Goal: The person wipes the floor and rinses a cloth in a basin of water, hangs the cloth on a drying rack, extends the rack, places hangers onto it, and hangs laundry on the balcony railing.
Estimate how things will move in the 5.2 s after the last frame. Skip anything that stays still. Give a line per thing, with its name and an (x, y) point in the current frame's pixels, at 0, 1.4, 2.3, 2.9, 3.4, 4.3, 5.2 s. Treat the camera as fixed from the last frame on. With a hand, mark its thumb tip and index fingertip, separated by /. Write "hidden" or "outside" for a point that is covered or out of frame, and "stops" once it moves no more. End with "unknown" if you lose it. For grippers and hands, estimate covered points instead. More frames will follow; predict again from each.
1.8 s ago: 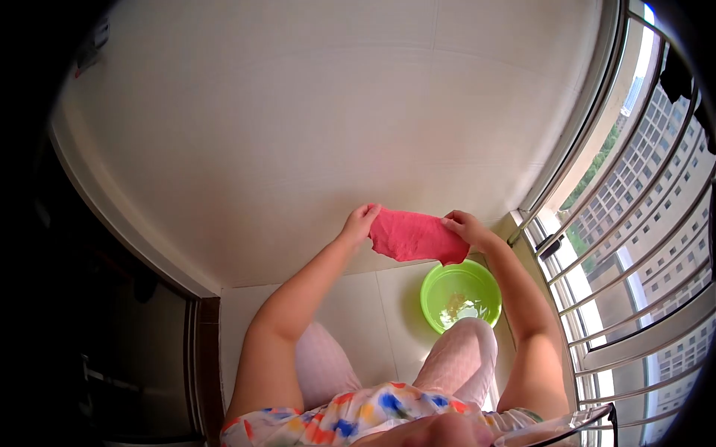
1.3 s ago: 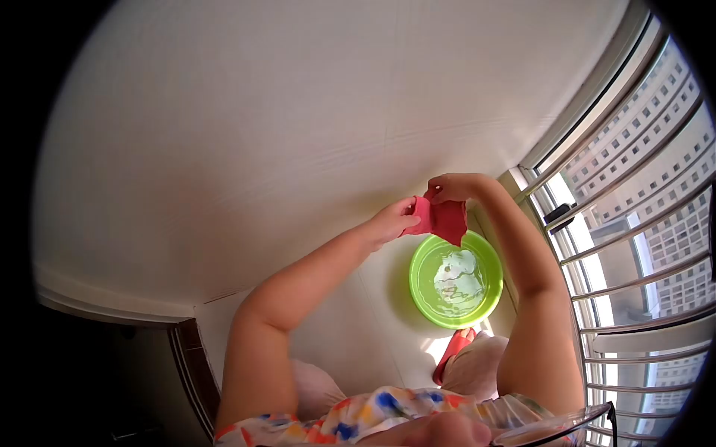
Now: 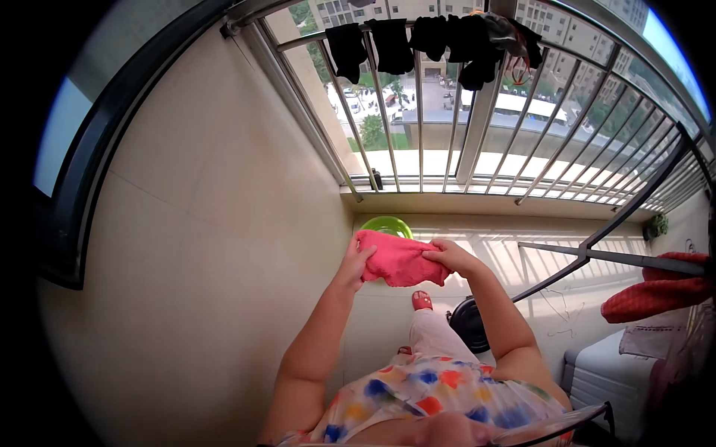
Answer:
pink cleaning cloth: (401, 260) (576, 378) (598, 253) (605, 260) hidden hidden hidden
left hand: (375, 245)/(368, 232) (567, 361)/(585, 343) (613, 241)/(611, 242) (627, 249)/(633, 232) (638, 283)/(646, 250) (616, 321)/(618, 308) (640, 368)/(638, 364)
right hand: (426, 253)/(426, 254) (582, 404)/(586, 398) (599, 372)/(598, 369) (615, 363)/(614, 359) (673, 293)/(676, 281) (655, 358)/(649, 353) unknown

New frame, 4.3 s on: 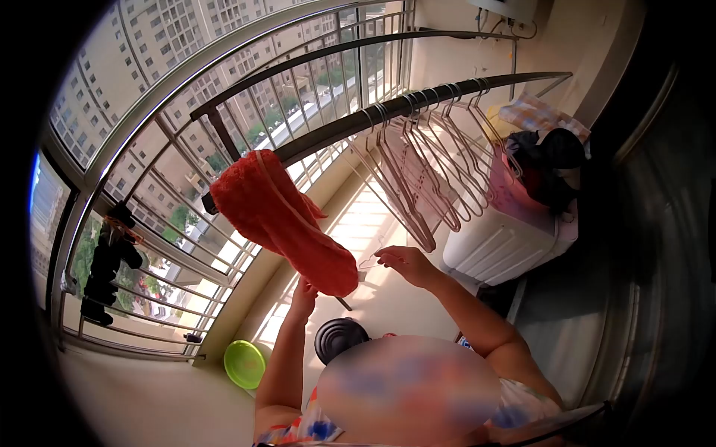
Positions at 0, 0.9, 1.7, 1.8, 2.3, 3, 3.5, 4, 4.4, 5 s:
left hand: (320, 281)/(317, 270) (390, 276)/(393, 272) (496, 230)/(492, 230) (494, 239)/(492, 235) (367, 244)/(373, 261) (365, 197)/(348, 176) (348, 185)/(379, 177) (359, 162)/(394, 159) (385, 120)/(419, 129) (397, 52)/(393, 31)
right hand: (383, 258)/(379, 258) (534, 220)/(510, 214) (528, 201)/(499, 205) (522, 206)/(497, 211) (525, 118)/(514, 118) (506, 87)/(501, 91) (462, 140)/(456, 139) (409, 156)/(403, 151) (500, 103)/(495, 117) (512, 74)/(499, 78)

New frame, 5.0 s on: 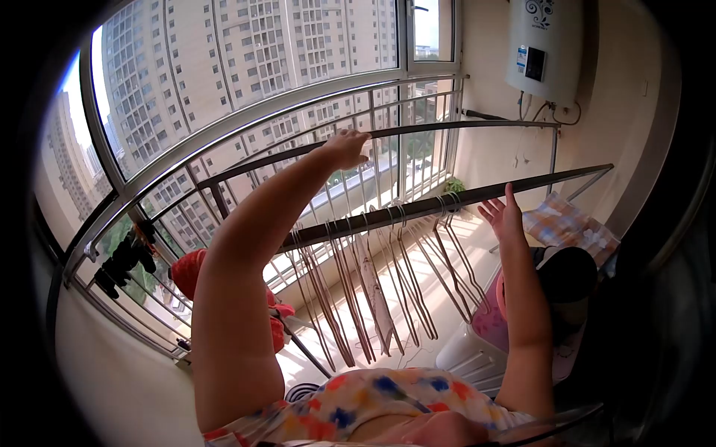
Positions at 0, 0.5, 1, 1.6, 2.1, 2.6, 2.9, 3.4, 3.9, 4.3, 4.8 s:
metal drying rack: (414, 209) (414, 223) (397, 221) (369, 215) (344, 214) (317, 208) (316, 203) (311, 203) (318, 208) (328, 223) (334, 242)
bunch of pink hangers: (380, 285) (380, 285) (380, 285) (380, 285) (380, 285) (380, 285) (380, 285) (380, 285) (282, 271) (286, 276) (286, 292)
left hand: (366, 160)/(369, 135) (317, 154)/(321, 141) (297, 156)/(299, 144) (263, 165)/(266, 148) (236, 172)/(238, 156) (217, 178)/(217, 165) (217, 177)/(217, 165) (226, 177)/(231, 156) (224, 175)/(227, 161) (222, 177)/(225, 164) (221, 182)/(223, 171)
right hand: (508, 185)/(497, 188) (499, 174)/(498, 179) (475, 167)/(475, 172) (435, 159)/(435, 164) (399, 158)/(399, 165) (366, 153)/(366, 158) (362, 151)/(361, 155) (361, 156)/(365, 174) (283, 213)/(288, 189) (285, 227)/(290, 199) (284, 240)/(291, 215)

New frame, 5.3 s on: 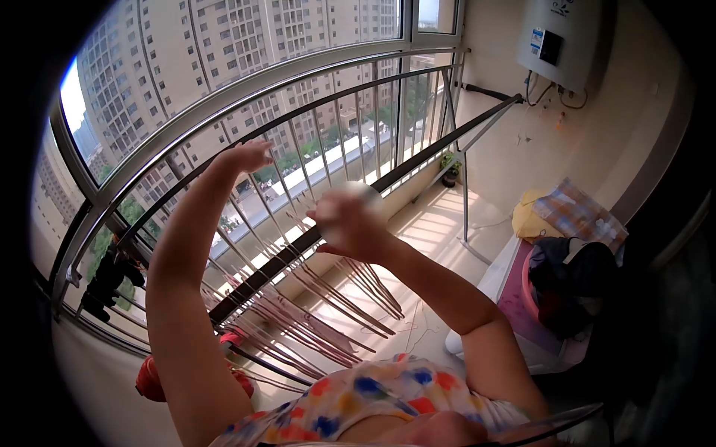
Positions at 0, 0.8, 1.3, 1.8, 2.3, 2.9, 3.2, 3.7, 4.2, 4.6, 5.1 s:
thin wire hanger: hidden (388, 323) (388, 323) (388, 323) (388, 323) (388, 323) (388, 323) (391, 322) (390, 331) (393, 322) (409, 309)
thin wire hanger: hidden (419, 325) (419, 325) (419, 325) (419, 325) (419, 325) (419, 325) (419, 325) (420, 329) (422, 324) (429, 298)
left hand: (271, 162)/(272, 143) (505, 228)/(508, 198) (494, 254)/(497, 243) (484, 306)/(475, 290) (434, 343)/(426, 328) (412, 330)/(406, 334) (405, 324)/(400, 330) (380, 322)/(380, 317) (378, 328)/(376, 327) (385, 321)/(384, 321) (411, 306)/(413, 305)
right hand: (320, 253)/(315, 214) (519, 211)/(513, 210) (515, 257)/(516, 248) (494, 311)/(496, 300) (448, 342)/(448, 335) (433, 345)/(434, 342) (427, 340)/(427, 339) (418, 341)/(419, 338) (416, 345)/(418, 342) (421, 338)/(423, 336) (431, 314)/(433, 308)

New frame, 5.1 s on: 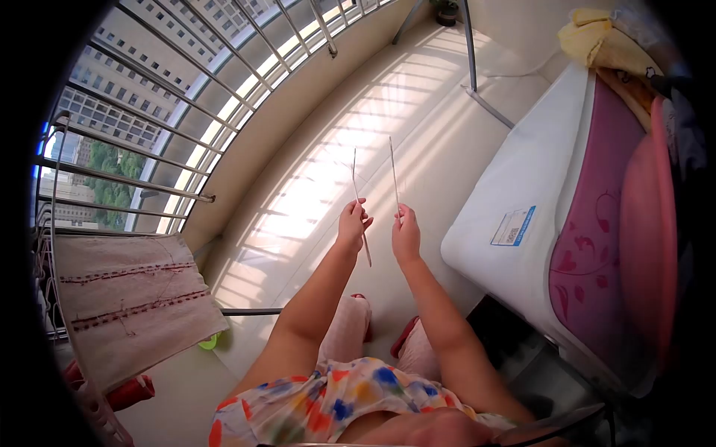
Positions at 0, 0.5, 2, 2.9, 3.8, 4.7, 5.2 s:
thin wire hanger: (359, 207) (376, 236) hidden hidden hidden hidden hidden
thin wire hanger: (395, 184) (391, 236) hidden hidden hidden hidden hidden
bunch of pink hangers: (67, 302) (67, 302) (69, 331) (97, 368) (86, 386) stops
left hand: (359, 204)/(365, 201) (380, 246)/(390, 235) unknown
right hand: (399, 219)/(402, 206) (410, 286)/(413, 263) unknown

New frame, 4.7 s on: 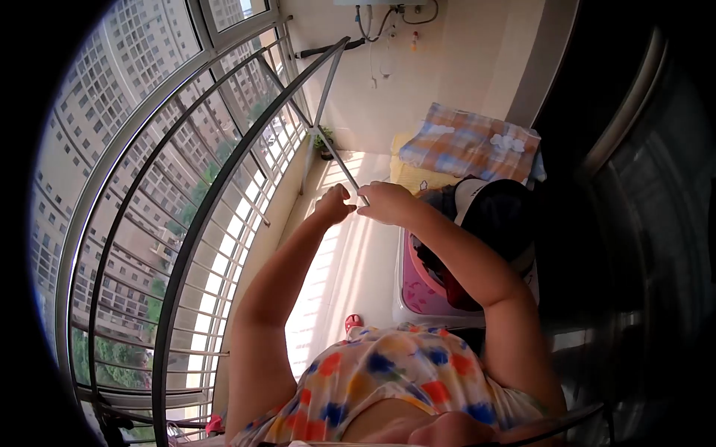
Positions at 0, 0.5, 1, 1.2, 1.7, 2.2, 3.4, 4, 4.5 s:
orange plaid towel: (472, 144) (472, 144) (473, 143) (471, 144) (446, 88) (249, 61) (199, 92) (211, 122) (215, 120)
left hand: (354, 206)/(346, 194) (395, 164)/(390, 146) (414, 158)/(409, 135) (420, 155)/(414, 144) (410, 54)/(404, 43) (181, 53)/(171, 53) (144, 100)/(140, 99) (173, 122)/(169, 125) (169, 124)/(168, 125)
right hand: (362, 211)/(364, 196) (471, 156)/(474, 154) (525, 163)/(530, 143) (515, 169)/(525, 150) (488, 75)/(495, 72) outside (223, 33)/(216, 31) (226, 75)/(223, 72) (229, 87)/(228, 89)

